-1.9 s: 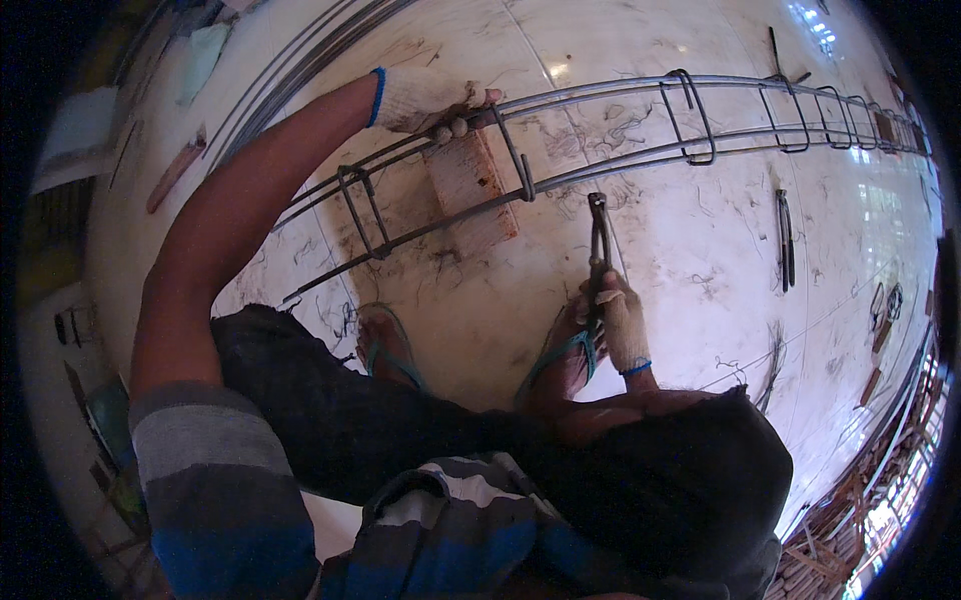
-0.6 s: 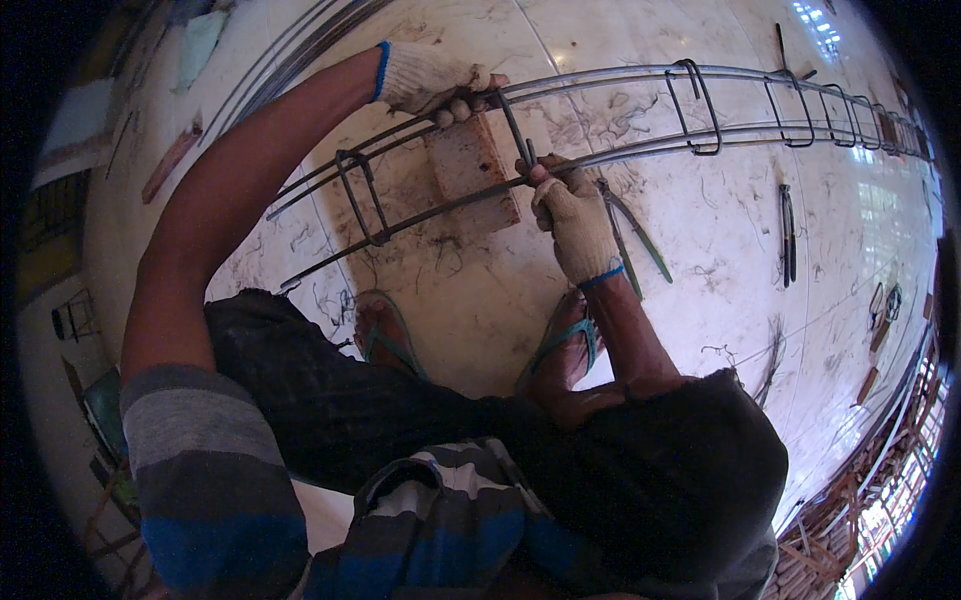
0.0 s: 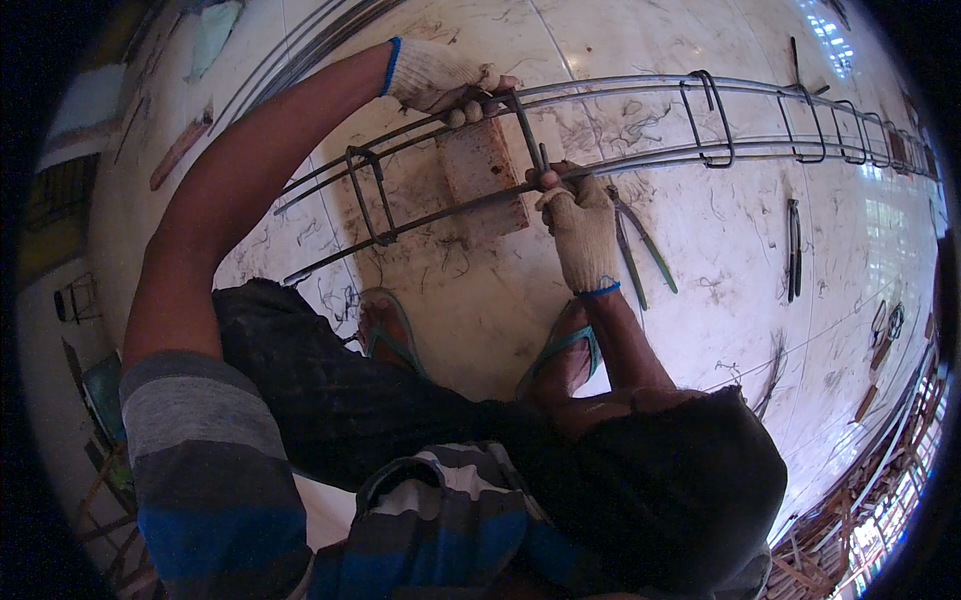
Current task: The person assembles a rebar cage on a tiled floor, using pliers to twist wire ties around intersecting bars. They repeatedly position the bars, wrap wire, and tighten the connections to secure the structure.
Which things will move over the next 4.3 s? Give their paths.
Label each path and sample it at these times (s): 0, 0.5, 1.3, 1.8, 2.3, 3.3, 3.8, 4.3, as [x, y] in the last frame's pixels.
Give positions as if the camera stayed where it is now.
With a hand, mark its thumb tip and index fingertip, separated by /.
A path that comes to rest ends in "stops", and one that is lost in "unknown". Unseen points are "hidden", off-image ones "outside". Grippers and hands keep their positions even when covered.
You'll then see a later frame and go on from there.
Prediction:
looped bundle of tie wire: [772, 375] [772, 375] [772, 375] [772, 375] [750, 414] [749, 371] [738, 370] hidden
long rebar cage: [646, 123] [645, 123] [647, 120] [626, 98] [626, 93] [679, 124] stops
left hand: [516, 82]/[499, 108] [520, 82]/[496, 110] [491, 79]/[484, 106] [482, 68]/[472, 93] [471, 68]/[466, 84] [633, 352]/[667, 347] [641, 370]/[669, 357] [694, 349]/[698, 365]
right hand: [544, 180]/[543, 177] [550, 177]/[550, 179] [537, 188]/[531, 181] [641, 239]/[654, 225] [721, 450]/[726, 452] [730, 373]/[719, 365] [662, 367]/[656, 353] [862, 464]/[893, 433]

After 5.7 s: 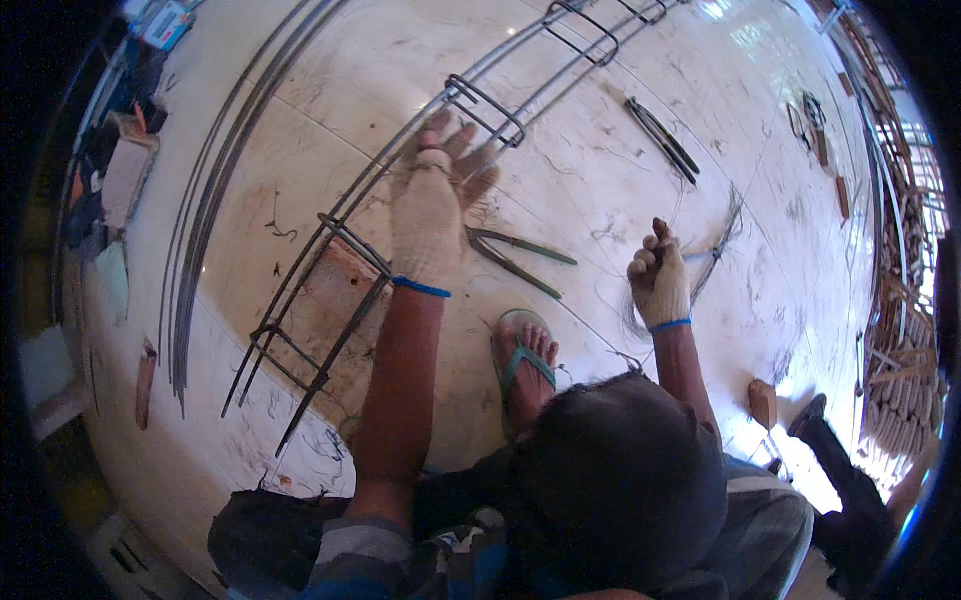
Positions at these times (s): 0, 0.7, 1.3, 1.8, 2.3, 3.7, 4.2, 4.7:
single strand of tie wire: [638, 240] hidden hidden [418, 211] [405, 215] [373, 177] [366, 170] [358, 173]
left hand: [433, 139]/[445, 119] [153, 31]/outside [261, 140]/[300, 132] [404, 226]/[415, 211] [384, 174]/[355, 144] [337, 143]/[368, 124] [338, 136]/[363, 108] [345, 134]/[325, 85]
right hand: [667, 233]/[654, 222] [723, 277]/[741, 268] [555, 211]/[544, 198] [443, 207]/[424, 195] [414, 247]/[401, 229] [414, 245]/[397, 230] [406, 239]/[392, 238] [403, 246]/[388, 250]

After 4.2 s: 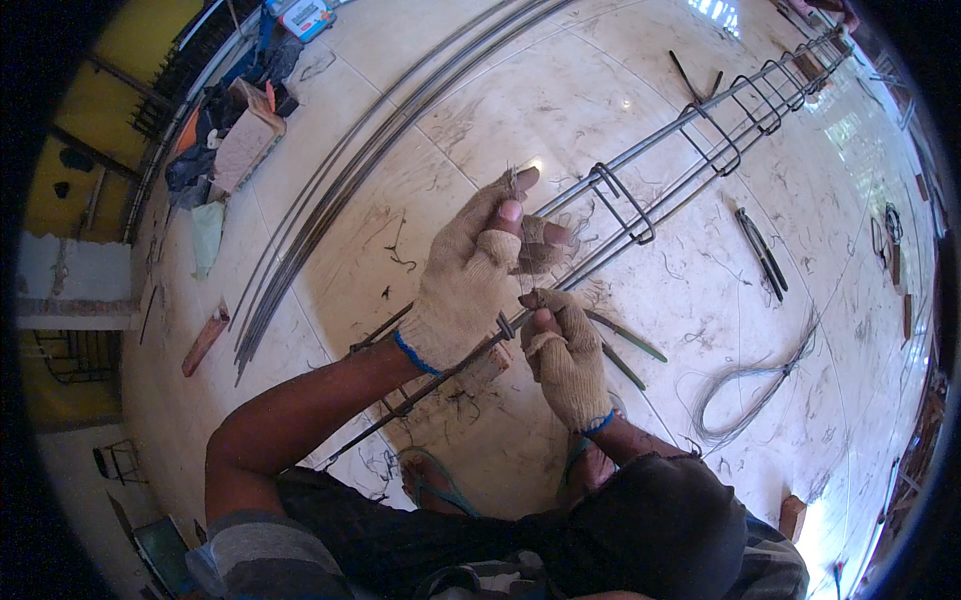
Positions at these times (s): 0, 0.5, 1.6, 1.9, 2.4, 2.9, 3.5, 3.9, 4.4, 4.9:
single strand of tie wire: [522, 240] [516, 241] [427, 254] [439, 237] [450, 251] [490, 297] [544, 345] [541, 339] [534, 345] [501, 222]
left hand: [515, 206]/[533, 183] [524, 208]/[504, 150] [304, 104]/[318, 84] [310, 116]/[323, 102] [355, 149]/[374, 138] [418, 172]/[451, 183] [499, 290]/[496, 335] [492, 262]/[483, 312] [498, 278]/[481, 315] [467, 213]/[480, 196]
right hand: [541, 311]/[523, 304] [536, 315]/[517, 313] [544, 337]/[512, 329] [583, 309]/[558, 291] [549, 369]/[528, 340] [546, 385]/[524, 371] [607, 349]/[593, 340] [598, 350]/[588, 314] [592, 346]/[584, 299] [548, 259]/[524, 250]

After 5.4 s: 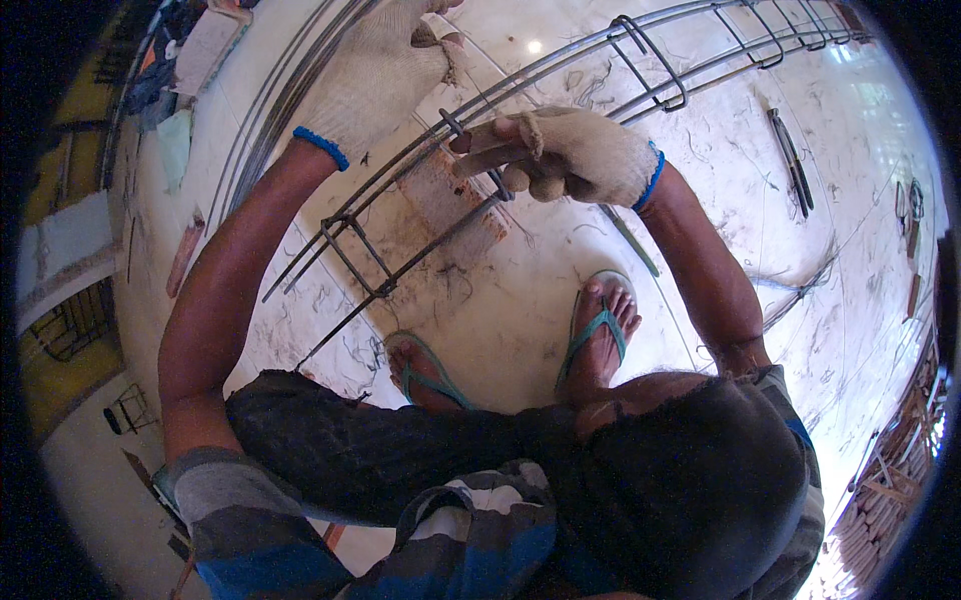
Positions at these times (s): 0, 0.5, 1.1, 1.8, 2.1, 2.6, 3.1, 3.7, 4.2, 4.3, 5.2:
single strand of tie wire: [495, 75] [479, 89] [500, 79] [493, 124] [492, 134] [498, 143] [494, 104] [508, 101] [510, 152] [510, 160] [512, 182]
left hand: [440, 57]/[448, 10] [448, 62]/[453, 10] [458, 49]/[469, 24] [443, 27]/[488, 68] [454, 89]/[434, 111] [456, 91]/[462, 101] [458, 38]/[475, 42] [460, 23]/[523, 52] [519, 59]/[534, 96] [522, 70]/[539, 107] [505, 81]/[539, 102]
right hand: [506, 125]/[480, 148] [483, 158]/[456, 158] [484, 153]/[465, 176] [510, 198]/[497, 227] [512, 189]/[504, 202] [541, 182]/[522, 180] [549, 120]/[479, 154] [564, 145]/[519, 132] [529, 216]/[498, 186] [536, 217]/[506, 184] [546, 232]/[517, 211]

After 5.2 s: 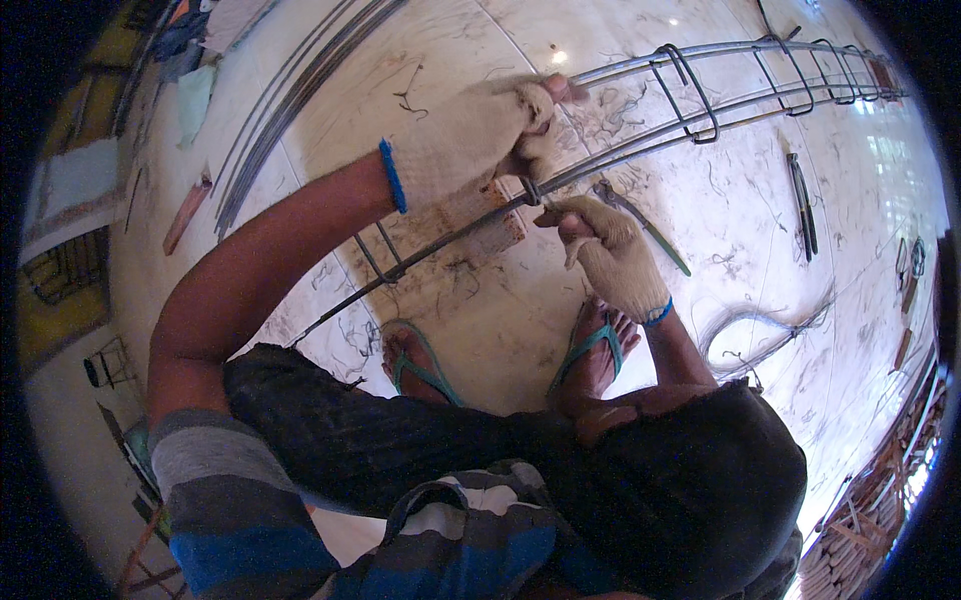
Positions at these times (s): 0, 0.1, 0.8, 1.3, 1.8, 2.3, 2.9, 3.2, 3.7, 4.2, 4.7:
single strand of tie wire: [545, 187] [534, 213] [525, 271] [552, 255] [539, 243] [534, 235] [528, 220] [532, 222] [528, 226] [544, 185] [529, 176]
left hand: [559, 88]/[585, 114] [570, 121]/[577, 155] [514, 236]/[533, 221] [542, 194]/[508, 210] [540, 188]/[500, 219] [533, 187]/[491, 216] [529, 191]/[502, 202] [529, 189]/[501, 203] [526, 188]/[497, 212] [522, 194]/[512, 201] [516, 195]/[500, 197]
right hand: [569, 241]/[542, 216] [571, 252]/[543, 223] [561, 313]/[541, 286] [585, 296]/[577, 278] [573, 288]/[567, 271] [559, 280]/[558, 260] [551, 251]/[545, 233] [553, 261]/[551, 240] [564, 288]/[552, 246] [589, 183]/[576, 159] [553, 159]/[569, 146]

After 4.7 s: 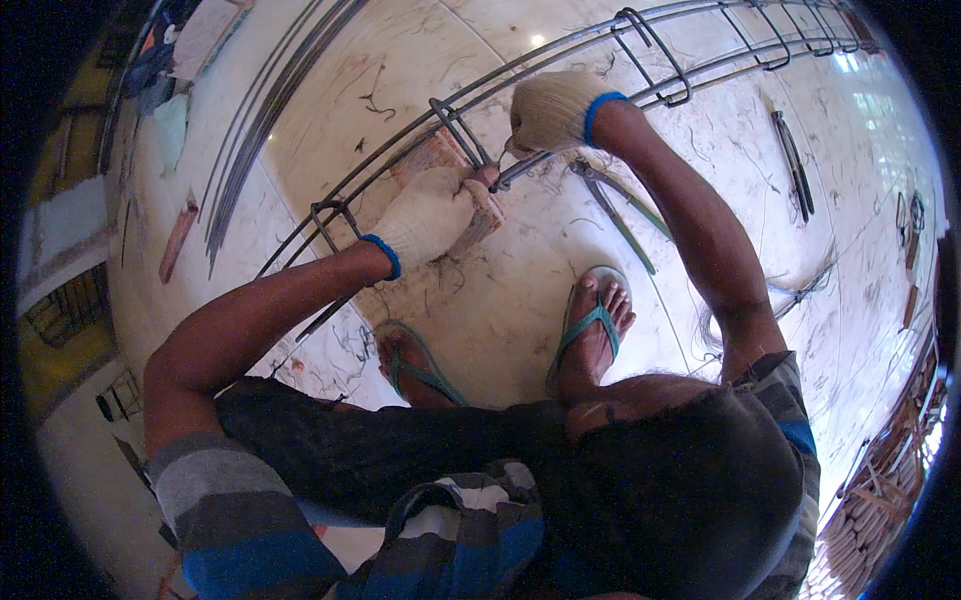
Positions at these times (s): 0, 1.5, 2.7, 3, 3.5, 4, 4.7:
single strand of tie wire: [500, 162] [515, 184] [495, 202] [496, 200] [501, 215] [496, 209] [505, 171]
left hand: [487, 183]/[473, 187] [489, 172]/[488, 200] [475, 208]/[480, 194] [480, 212]/[476, 194] [484, 214]/[478, 193] [474, 205]/[488, 179] [481, 166]/[516, 159]
right hand: [522, 141]/[539, 126] [540, 199]/[532, 170] [514, 226]/[516, 217] [495, 242]/[509, 223] [504, 181]/[520, 170] [516, 198]/[524, 184] [510, 204]/[515, 204]

